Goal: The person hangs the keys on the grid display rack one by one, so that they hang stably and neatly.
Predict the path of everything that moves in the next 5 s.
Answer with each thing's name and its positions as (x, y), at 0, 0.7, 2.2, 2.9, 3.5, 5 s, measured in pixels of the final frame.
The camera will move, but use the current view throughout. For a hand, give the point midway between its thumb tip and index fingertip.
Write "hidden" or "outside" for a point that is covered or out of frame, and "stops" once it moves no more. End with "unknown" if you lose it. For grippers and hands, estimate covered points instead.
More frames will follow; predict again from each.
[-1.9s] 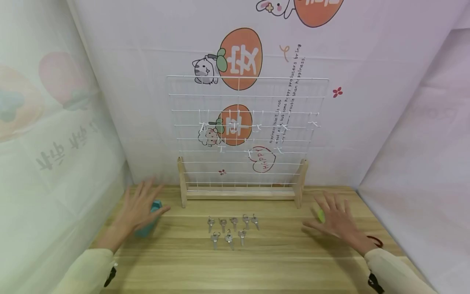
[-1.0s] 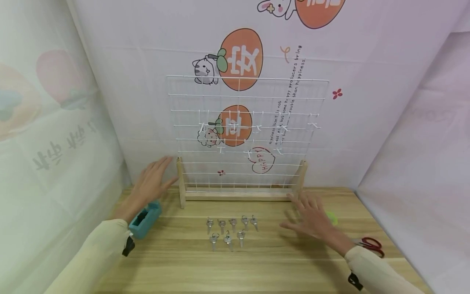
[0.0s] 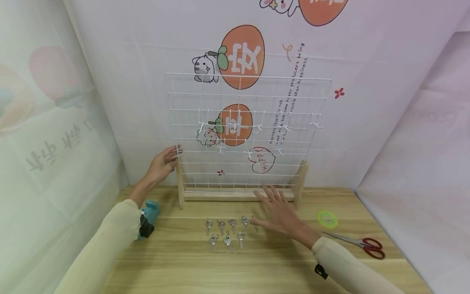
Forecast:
silver key with ring: (209, 225) (209, 225) (208, 227) (209, 216) (207, 197) (203, 143)
right hand: (257, 206) (234, 207) (211, 219) (212, 214) (210, 191) (208, 134)

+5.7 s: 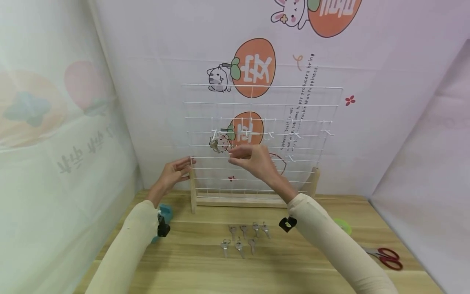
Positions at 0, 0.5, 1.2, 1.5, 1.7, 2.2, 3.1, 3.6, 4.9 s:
silver key with ring: (233, 231) (233, 231) (233, 231) (233, 231) (233, 231) (233, 230) (239, 210) (242, 195) (248, 143)
right hand: (233, 157) (237, 181) (238, 209) (236, 218) (235, 223) (235, 224) (242, 204) (246, 188) (253, 138)

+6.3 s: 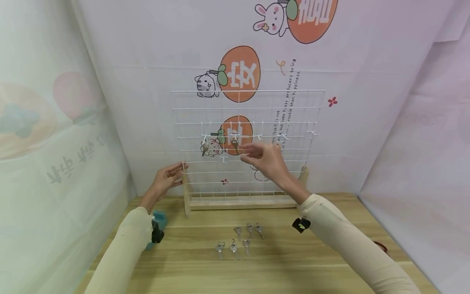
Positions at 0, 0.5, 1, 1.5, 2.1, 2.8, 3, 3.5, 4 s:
silver key with ring: (237, 231) (237, 231) (237, 231) (237, 231) (237, 231) (238, 231) (239, 230) (240, 225) (243, 215)
right hand: (245, 153) (248, 168) (248, 187) (246, 208) (241, 223) (241, 226) (242, 224) (245, 219) (248, 208)

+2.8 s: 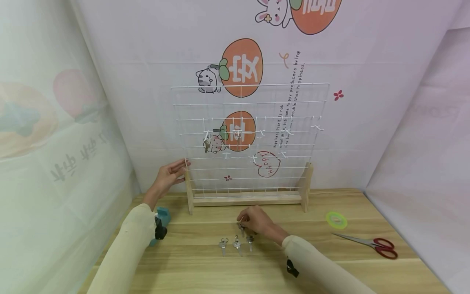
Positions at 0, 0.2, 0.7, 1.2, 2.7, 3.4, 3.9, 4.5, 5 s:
silver key with ring: (242, 229) (242, 227) (244, 222) (246, 212) (260, 168) (263, 145) stops
right hand: (244, 223) (245, 221) (248, 216) (251, 206) (266, 162) (270, 139) (269, 137) (271, 142) (271, 157)

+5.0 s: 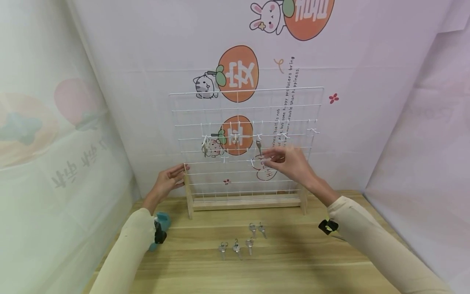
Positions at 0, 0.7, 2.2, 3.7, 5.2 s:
silver key with ring: (253, 229) (253, 229) (253, 229) (253, 229) (262, 214)
right hand: (268, 160) (265, 183) (256, 221) (257, 228) (265, 209)

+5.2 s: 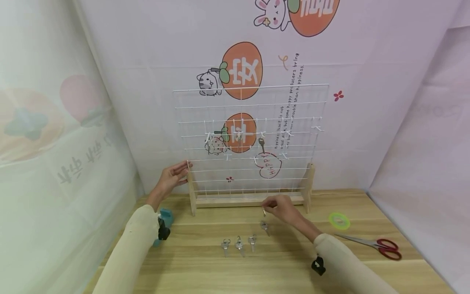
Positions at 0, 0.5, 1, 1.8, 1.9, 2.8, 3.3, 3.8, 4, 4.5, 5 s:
silver key with ring: (264, 212) (272, 198) (281, 171) (293, 142) (293, 142) (288, 142) stops
right hand: (267, 208) (277, 192) (287, 167) (301, 134) (301, 134) (298, 143) (289, 161) (280, 185) (277, 193) (273, 208) (271, 219)

